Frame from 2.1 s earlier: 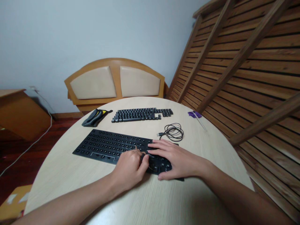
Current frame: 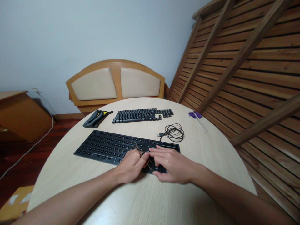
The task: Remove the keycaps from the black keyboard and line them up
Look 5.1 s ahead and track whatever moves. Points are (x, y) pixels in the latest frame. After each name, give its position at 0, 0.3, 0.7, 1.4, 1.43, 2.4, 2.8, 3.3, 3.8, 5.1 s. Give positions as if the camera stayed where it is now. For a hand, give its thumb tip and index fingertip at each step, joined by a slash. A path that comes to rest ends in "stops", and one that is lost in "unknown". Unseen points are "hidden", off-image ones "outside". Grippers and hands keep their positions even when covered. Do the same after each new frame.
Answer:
wire keycap puller: (142, 154) (139, 150) (136, 147) (138, 147) (138, 147) (138, 148) (138, 148) (139, 148) (139, 148) (146, 158)
black keycap: hidden (153, 165) (151, 157) (165, 129) (165, 127) (164, 119) stops
left hand: (149, 151)/(142, 167) (146, 147)/(141, 162) (141, 142)/(138, 156) (143, 144)/(138, 158) (143, 144)/(138, 158) (144, 145)/(138, 157) (143, 145)/(138, 158) (143, 145)/(138, 158) (144, 145)/(139, 158) (151, 158)/(146, 170)
right hand: (155, 173)/(154, 169) (157, 170)/(154, 164) (160, 168)/(159, 164) (165, 133)/(165, 130) (165, 130)/(165, 128) unknown

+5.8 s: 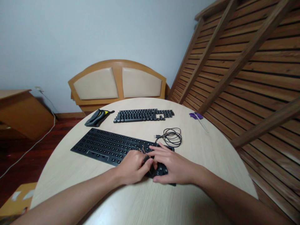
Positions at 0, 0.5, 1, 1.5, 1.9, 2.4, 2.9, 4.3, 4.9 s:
wire keycap puller: (147, 158) (144, 154) (141, 148) (140, 147) (140, 147) stops
black keycap: hidden hidden (153, 164) (170, 161) (172, 155) (172, 152) (175, 132) (170, 117) (170, 119)
left hand: (153, 159)/(153, 168) (150, 153)/(142, 168) (148, 146)/(142, 163) (146, 145)/(139, 161) (146, 145)/(144, 160) stops
right hand: (155, 183)/(155, 172) (154, 178)/(153, 170) (153, 167)/(153, 167) (166, 147)/(158, 147) (170, 159)/(170, 156) (171, 155)/(167, 150) (174, 136)/(170, 131) (170, 120)/(168, 118) (174, 116)/(172, 114)

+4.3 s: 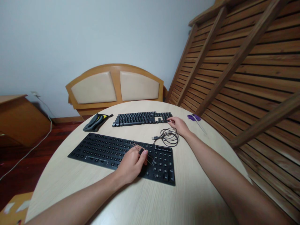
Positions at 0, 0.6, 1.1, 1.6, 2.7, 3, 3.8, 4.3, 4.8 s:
wire keycap puller: (142, 151) (142, 151) (148, 160) (153, 164) (150, 163) (148, 161) stops
black keycap: hidden hidden hidden hidden (163, 178) (165, 176) (178, 125) (172, 121) (171, 119)
left hand: (147, 150)/(146, 164) (147, 149)/(146, 164) (153, 158)/(153, 170) (158, 162)/(160, 169) (156, 160)/(155, 173) (154, 158)/(154, 171) (155, 157)/(155, 166) stops
right hand: (169, 123)/(167, 121) (173, 119)/(171, 116) (168, 193)/(164, 169) (166, 185)/(166, 176) (165, 182)/(170, 177) (165, 181)/(172, 175) (176, 126)/(177, 124) (172, 122)/(172, 120) (172, 122)/(171, 120)

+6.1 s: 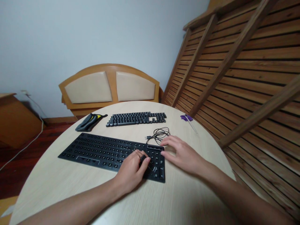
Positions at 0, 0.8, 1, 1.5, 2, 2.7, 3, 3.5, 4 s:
wire keycap puller: (143, 159) (151, 153) (150, 153) (148, 154) (147, 155) (149, 155) (149, 155) (145, 150) (147, 151)
black keycap: hidden hidden hidden hidden hidden (159, 166) (158, 166) (165, 157) (173, 122)
left hand: (148, 157)/(148, 165) (156, 154)/(154, 160) (157, 153)/(155, 163) (154, 153)/(154, 156) (153, 153)/(153, 160) (156, 151)/(154, 159) (156, 151)/(154, 158) (152, 145)/(153, 154) (154, 147)/(154, 155)
right hand: (163, 151)/(160, 146) (161, 181)/(161, 170) (161, 181)/(162, 170) (161, 182)/(162, 170) (161, 180)/(162, 169) (161, 182)/(162, 171) (161, 182)/(162, 171) (166, 163)/(165, 153) (173, 127)/(172, 121)

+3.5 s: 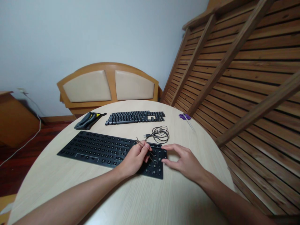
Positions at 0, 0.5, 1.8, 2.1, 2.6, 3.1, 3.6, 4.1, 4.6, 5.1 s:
black keyboard: (111, 152) (111, 152) (111, 152) (111, 152) (111, 152) (111, 152) (111, 152) (111, 153) (111, 157) (116, 157)
wire keycap puller: (143, 148) (145, 148) (146, 148) (146, 148) (146, 148) (145, 144) (145, 135) (168, 128) (183, 123) (183, 124)
black keycap: (163, 154) (171, 121) (165, 118) (164, 118) (165, 117) (165, 117) (165, 117) hidden hidden hidden
left hand: (151, 143)/(151, 151) (152, 144)/(153, 152) (152, 145)/(153, 153) (152, 145)/(153, 153) (151, 144)/(152, 151) (143, 138)/(144, 143) (147, 144)/(146, 140) (132, 170)/(139, 144) (136, 177)/(141, 147) (142, 176)/(145, 147)
right hand: (164, 160)/(163, 150) (171, 125)/(171, 120) (167, 120)/(165, 117) (167, 120)/(164, 117) (169, 114)/(169, 108) (146, 148)/(142, 140) (152, 139)/(148, 134) unknown

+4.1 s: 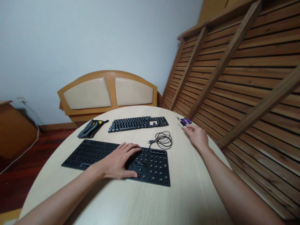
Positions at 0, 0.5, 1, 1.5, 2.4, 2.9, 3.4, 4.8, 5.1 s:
black keyboard: (117, 161) (118, 166) (122, 166) (123, 166) (123, 166) (125, 167) (135, 166) (135, 169) (135, 169)
wire keycap puller: (171, 133) (184, 128) stops
purple cloth: (186, 121) (186, 121) (186, 121) (186, 121) (186, 121) (184, 120) (181, 114) (140, 164) (140, 163)
small clear-handled brush: (188, 124) (188, 124) (189, 126) (190, 126) (193, 126) hidden hidden (191, 135) (191, 135)
left hand: (138, 178)/(143, 150) (143, 185)/(146, 153) (149, 184)/(150, 153) (148, 183)/(149, 153) (148, 183)/(149, 153) (152, 185)/(151, 153) (166, 181)/(159, 153) (146, 156)/(144, 150) (140, 152)/(139, 155)

